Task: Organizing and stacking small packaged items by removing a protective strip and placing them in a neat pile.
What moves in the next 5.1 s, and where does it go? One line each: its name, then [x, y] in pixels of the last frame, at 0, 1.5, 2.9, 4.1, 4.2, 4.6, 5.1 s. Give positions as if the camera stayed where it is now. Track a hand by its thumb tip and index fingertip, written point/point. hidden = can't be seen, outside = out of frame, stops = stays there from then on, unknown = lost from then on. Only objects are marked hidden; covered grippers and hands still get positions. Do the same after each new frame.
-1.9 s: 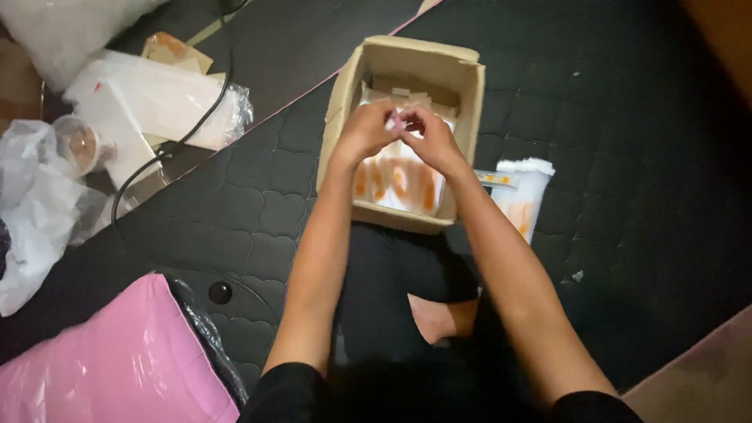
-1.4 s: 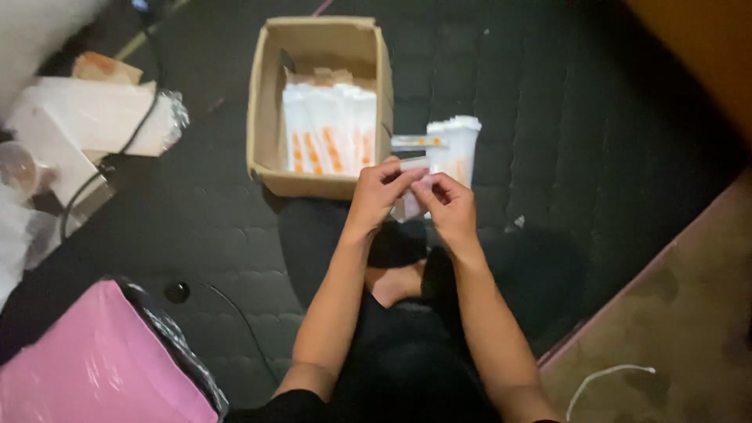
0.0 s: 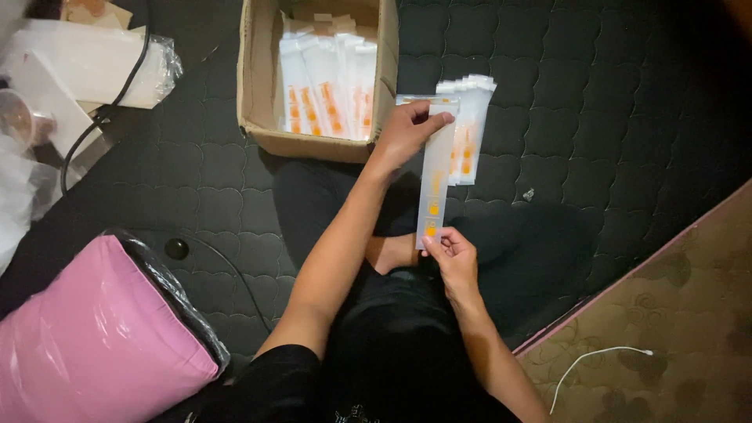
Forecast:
long translucent sleeve with orange print: [436, 176] [435, 184] [431, 182] [432, 204] [430, 197] [428, 173] [433, 177]
left hand: [452, 117]/[446, 124] [378, 180]/[380, 178] [376, 173]/[375, 174] [443, 164]/[442, 162] [442, 153]/[443, 152] [431, 105]/[430, 108] [436, 114]/[437, 115]
right hand: [424, 239]/[427, 235] [454, 184]/[459, 188] [489, 186]/[492, 189] [437, 169]/[439, 166] [435, 170]/[438, 169] [426, 220]/[428, 217] [428, 225]/[428, 222]

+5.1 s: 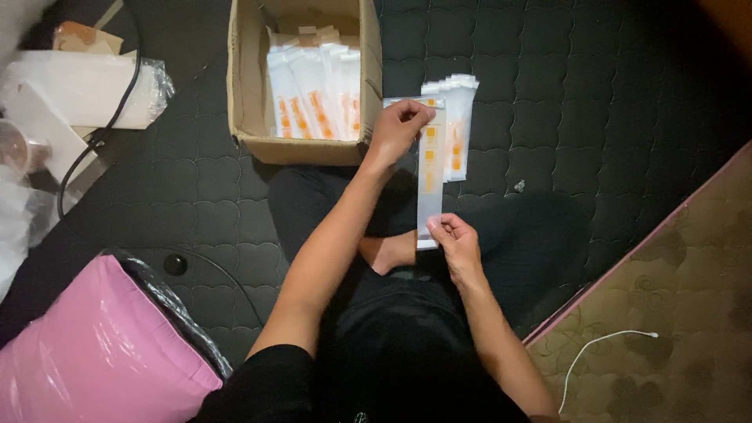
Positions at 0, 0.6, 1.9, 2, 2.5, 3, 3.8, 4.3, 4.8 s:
long translucent sleeve with orange print: [431, 176] [433, 177] [448, 181] [448, 177] [438, 174] [440, 173] [462, 181] [434, 177] [423, 161]
left hand: [430, 114]/[431, 115] [432, 115]/[433, 116] [393, 181]/[394, 180] [382, 176]/[383, 176] [372, 167]/[371, 172] [374, 167]/[373, 170] [402, 219]/[403, 214] [438, 161]/[434, 161] [421, 101]/[418, 110]
right hand: [428, 223]/[428, 221] [428, 223]/[428, 221] [425, 179]/[428, 180] [440, 172]/[444, 174] [484, 172]/[489, 172] [485, 172]/[490, 170] [498, 155]/[501, 153] [432, 172]/[438, 173] [425, 216]/[426, 207]

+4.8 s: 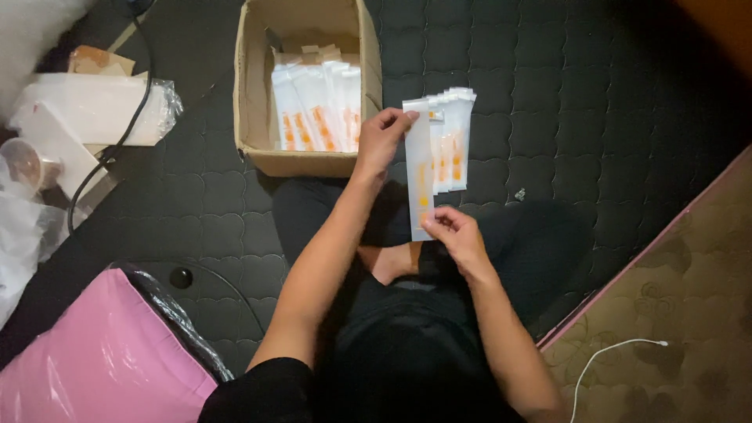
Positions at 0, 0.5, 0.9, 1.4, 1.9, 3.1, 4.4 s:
long translucent sleeve with orange print: [419, 170] [427, 175] [430, 173] [428, 175] [423, 204] [424, 181] [428, 184]
left hand: [416, 114]/[414, 123] [425, 119]/[424, 126] [432, 117]/[432, 124] [430, 120]/[428, 126] [421, 165]/[420, 168] [427, 113]/[427, 116] [419, 119]/[417, 120]
right hand: [423, 224]/[425, 215] [430, 236]/[430, 230] [428, 236]/[428, 229] [423, 237]/[425, 229] [422, 248]/[427, 244] [455, 230]/[422, 230] [438, 245]/[443, 240]

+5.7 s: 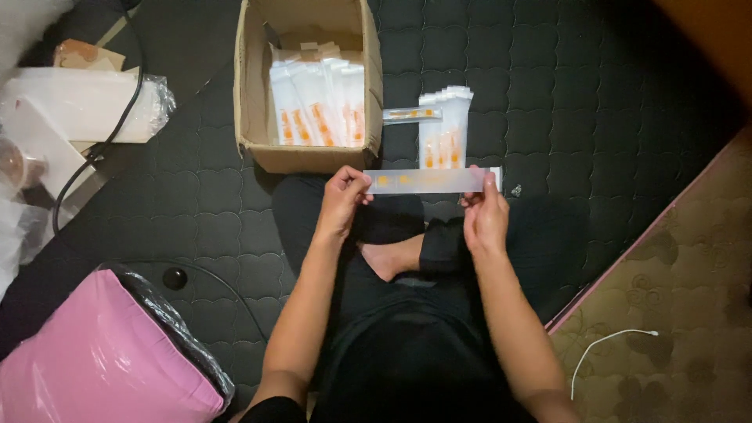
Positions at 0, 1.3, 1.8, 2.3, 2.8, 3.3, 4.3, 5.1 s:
long translucent sleeve with orange print: [432, 181] [419, 180] [441, 197] [428, 185] [424, 176] [424, 177] [426, 174] [438, 190]
left hand: [369, 180]/[367, 180] [357, 182]/[356, 182] [406, 256]/[406, 247] [427, 159]/[424, 159] [421, 116]/[418, 121] [423, 117]/[421, 122] [413, 120]/[412, 122] [405, 194]/[404, 191]
right hand: [490, 174]/[476, 169] [469, 179]/[468, 180] [459, 153]/[459, 153] [430, 177]/[430, 175] [422, 221]/[422, 219] [422, 237]/[422, 239] [437, 235]/[437, 234] [421, 188]/[424, 190]

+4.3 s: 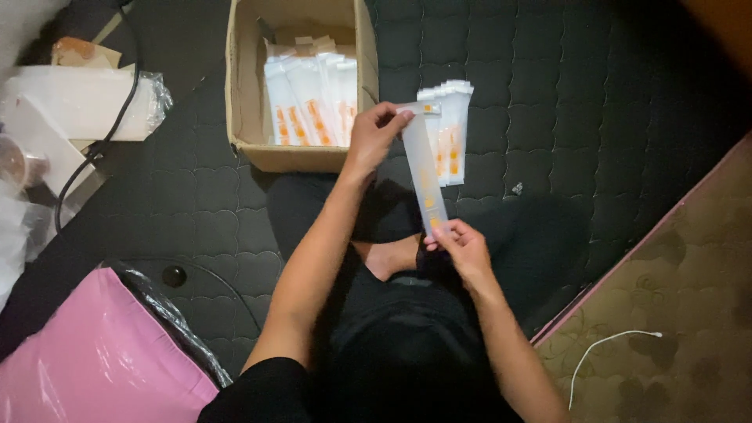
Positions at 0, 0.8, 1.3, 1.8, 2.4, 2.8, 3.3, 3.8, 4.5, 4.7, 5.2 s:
long translucent sleeve with orange print: [423, 170] [436, 187] [431, 172] [433, 175] [435, 179] [451, 199] [423, 193] [421, 183] [424, 184] [422, 185] [417, 202]
left hand: [410, 115]/[409, 117] [403, 190]/[402, 187] [372, 174]/[371, 175] [375, 173]/[374, 172] [375, 180]/[374, 177] [413, 189]/[413, 172] [424, 132]/[423, 131] [423, 119]/[422, 120] [423, 128]/[424, 130] [422, 128]/[423, 130] [416, 148]/[414, 150]
right hand: [434, 232]/[434, 231] [418, 184]/[421, 187] [486, 177]/[489, 180] [488, 184]/[491, 189] [489, 187]/[493, 190] [457, 190]/[463, 185] [423, 197]/[427, 193] [420, 240]/[420, 231] [424, 241]/[425, 234] [422, 240]/[422, 233] [418, 245]/[420, 240]

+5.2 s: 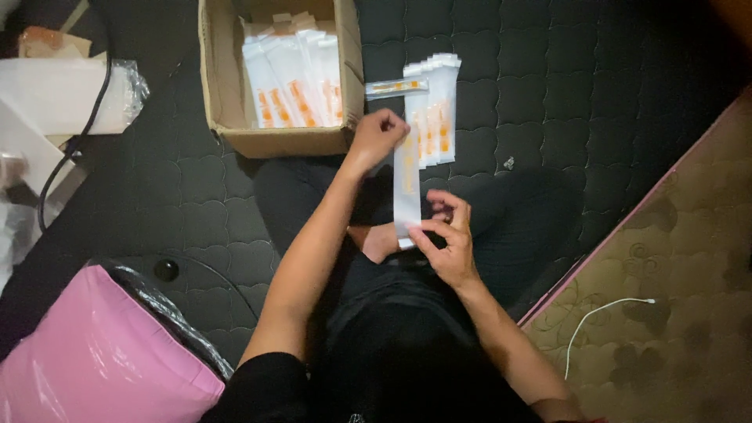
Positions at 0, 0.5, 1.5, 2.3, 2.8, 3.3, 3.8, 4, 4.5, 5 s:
long translucent sleeve with orange print: [408, 186] [431, 173] [411, 138] [416, 136] [426, 146] [468, 132] [436, 106] [425, 116] hidden hidden
slim clear packet with orange print: [397, 87] [397, 87] [397, 87] [397, 87] [397, 87] [435, 58] [413, 28] [414, 38] [420, 56] hidden
left hand: [405, 130]/[404, 132] [417, 163]/[421, 157] [408, 88]/[411, 91] [414, 91]/[417, 95] [426, 101]/[425, 103] [390, 88]/[393, 78] [387, 80]/[378, 72] [394, 90]/[385, 82] [410, 102]/[403, 98] [412, 128]/[408, 128]
right hand: [410, 230]/[413, 224] [470, 150]/[431, 147] [418, 217]/[413, 210] [422, 204]/[432, 204] [432, 157]/[432, 148] [472, 135]/[477, 125] [435, 108]/[441, 99] [415, 111]/[420, 105] [436, 103]/[452, 93] [423, 129]/[437, 120]

